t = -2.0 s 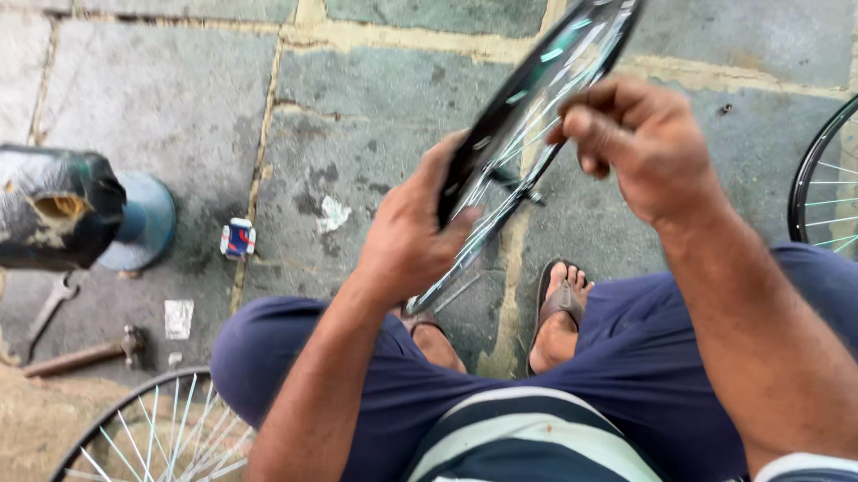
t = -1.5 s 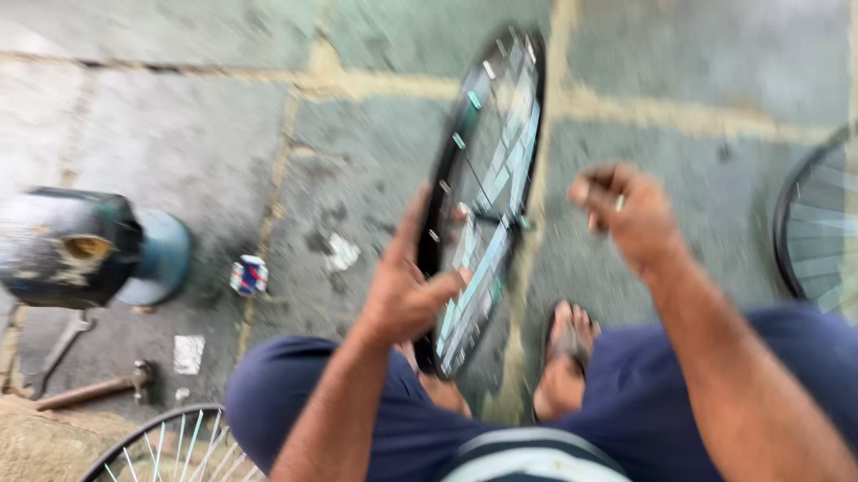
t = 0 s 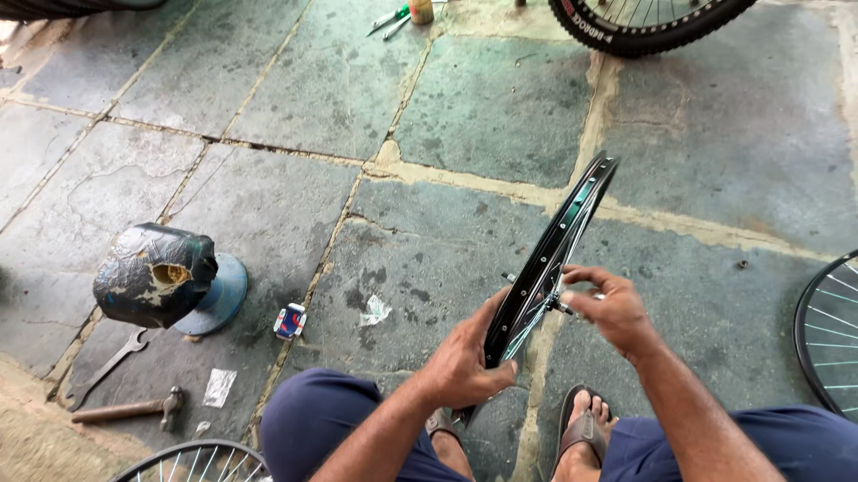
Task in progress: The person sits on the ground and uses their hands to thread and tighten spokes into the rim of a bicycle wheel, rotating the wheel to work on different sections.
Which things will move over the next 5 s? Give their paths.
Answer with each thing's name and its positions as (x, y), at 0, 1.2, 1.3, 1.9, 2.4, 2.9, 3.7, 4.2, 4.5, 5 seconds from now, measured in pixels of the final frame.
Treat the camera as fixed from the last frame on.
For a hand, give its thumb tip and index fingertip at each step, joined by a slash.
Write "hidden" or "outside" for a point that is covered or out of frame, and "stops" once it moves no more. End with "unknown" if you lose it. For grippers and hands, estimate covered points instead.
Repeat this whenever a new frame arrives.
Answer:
black-rimmed spoked bicycle wheel: (539, 288) (533, 304) (524, 314) (502, 347) (501, 346) (506, 340) (506, 341) (508, 341) stops
small round metal spoke wrench: hidden hidden hidden (521, 307) (464, 382) (457, 375) (440, 388) (445, 396) (443, 392) (460, 388)
left hand: (511, 366)/(509, 287) (507, 367)/(502, 280) (505, 374)/(495, 287) (474, 329)/(457, 281) (418, 282)/(431, 285) (425, 279)/(436, 295) (440, 281)/(438, 291) (442, 282)/(440, 291) (441, 282)/(439, 292) (456, 282)/(460, 278)
right hand: (567, 298)/(568, 289) (587, 258)/(578, 270) (577, 269)/(582, 265) (534, 303)/(531, 302) (461, 404)/(461, 382) (456, 399)/(455, 376) (446, 399)/(434, 389) (441, 410)/(439, 387) (444, 405)/(447, 394) (468, 404)/(460, 376)

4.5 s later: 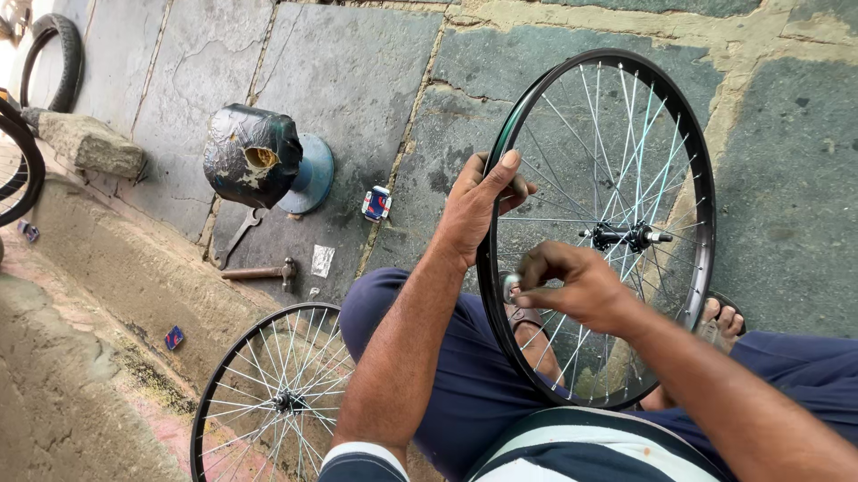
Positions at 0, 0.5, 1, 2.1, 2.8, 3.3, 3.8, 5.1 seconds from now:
black-rimmed spoked bicycle wheel: (602, 232) (612, 230) hidden (585, 255) (587, 236) stops
small round metal spoke wrench: (512, 288) (539, 276) hidden (499, 312) (502, 287) (503, 293) (497, 291) (521, 277)
left hand: (508, 157)/(511, 167) (535, 151)/(545, 142) unknown
right hand: (512, 303)/(517, 289) (546, 294)/(540, 263) unknown

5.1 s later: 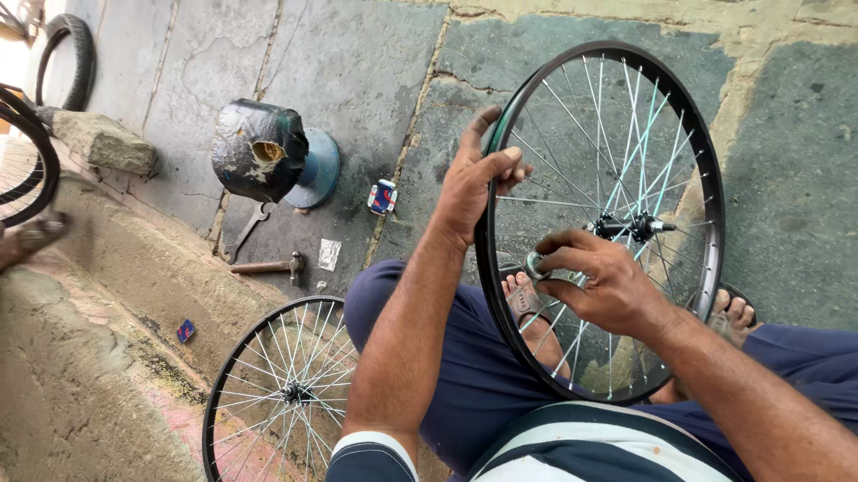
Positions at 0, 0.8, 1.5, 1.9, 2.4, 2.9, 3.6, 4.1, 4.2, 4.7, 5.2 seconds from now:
small round metal spoke wrench: (536, 265) (511, 273) (509, 271) (512, 280) (507, 276) (518, 277) (527, 318) (512, 273) (512, 273) (514, 283) (515, 282)
left hand: (514, 154)/(495, 112) (515, 157)/(493, 114) (515, 156)/(496, 114) (515, 155)/(497, 115) (517, 154)/(498, 114) (519, 154)/(500, 113) (509, 155)/(502, 114) (516, 168)/(509, 127) stops
right hand: (536, 288)/(534, 271) (510, 286)/(508, 269) (510, 291)/(504, 260) (506, 289)/(504, 265) (508, 297)/(516, 283) (507, 287)/(507, 263) (527, 329)/(529, 314) (514, 281)/(508, 270) (515, 281)/(508, 272) (522, 294)/(516, 281) (509, 299)/(513, 280)

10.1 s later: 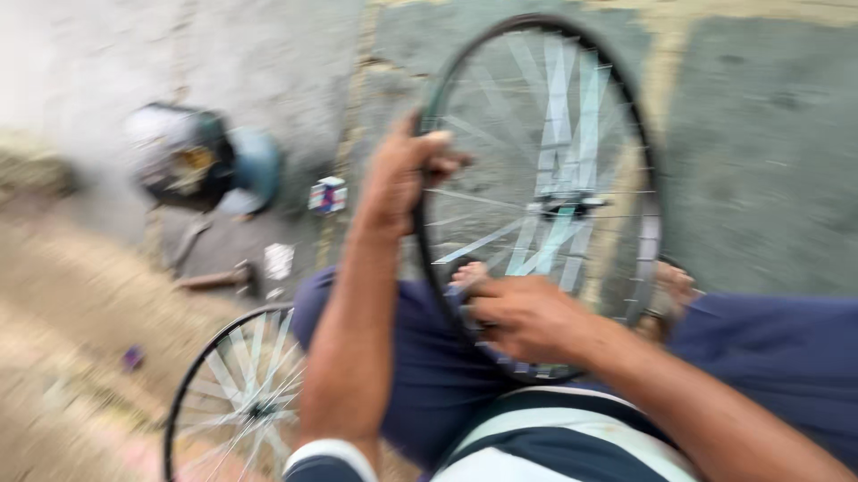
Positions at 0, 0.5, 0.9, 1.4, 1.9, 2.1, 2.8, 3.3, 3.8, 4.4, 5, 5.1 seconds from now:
small round metal spoke wrench: (477, 295) (482, 309) (485, 253) (464, 272) (467, 277) (464, 276) (461, 276) (456, 282) (463, 266) (470, 275) stops
left hand: (442, 136)/(439, 111) (453, 143)/(454, 121) (452, 147)/(452, 123) (454, 151)/(452, 127) (453, 153)/(450, 125) (453, 154)/(450, 125) (456, 154)/(453, 125) (447, 143)/(441, 106) (449, 154)/(445, 123) stops
right hand: (483, 335)/(482, 324) (501, 333)/(496, 321) (496, 277)/(493, 260) (462, 290)/(456, 271) (475, 283)/(476, 255) (457, 296)/(464, 287) (458, 294)/(462, 283) (465, 293)/(462, 281) (468, 270)/(462, 263) (465, 291)/(470, 269) (464, 296)/(456, 262) (464, 289)/(467, 280)

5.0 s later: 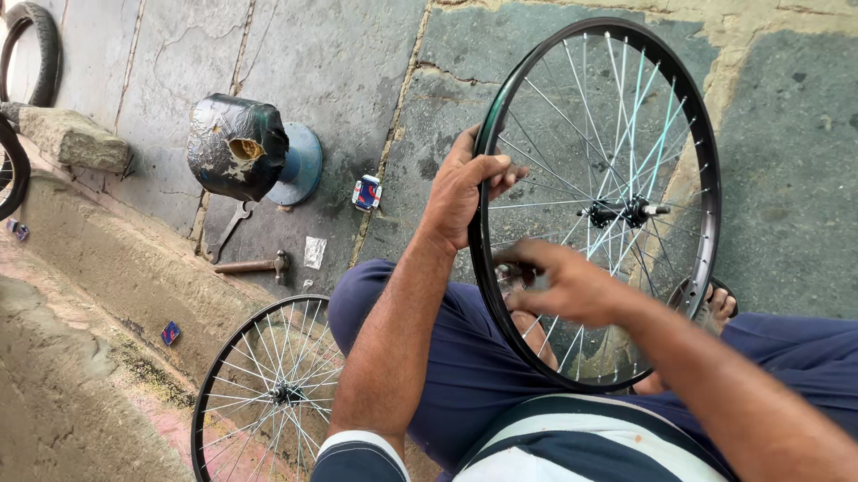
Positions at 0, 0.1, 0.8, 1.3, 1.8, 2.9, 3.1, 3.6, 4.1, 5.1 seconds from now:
black-rimmed spoked bicycle wheel: (601, 209) (601, 212) (602, 211) (592, 215) (597, 215) (592, 218) (592, 215) (588, 224) (599, 205) (594, 206)
small round metal spoke wrench: (513, 276) (509, 278) (512, 278) (523, 268) (505, 266) (506, 272) (506, 267) (517, 312) (507, 271) (508, 277)
right hand: (505, 298)/(498, 264) (505, 291)/(508, 282) (503, 304)/(498, 267) (528, 295)/(524, 278) (498, 286)/(501, 270) (497, 289)/(509, 270) (501, 291)/(496, 256) (528, 321)/(511, 305) (511, 275)/(504, 270) (506, 295)/(513, 278)

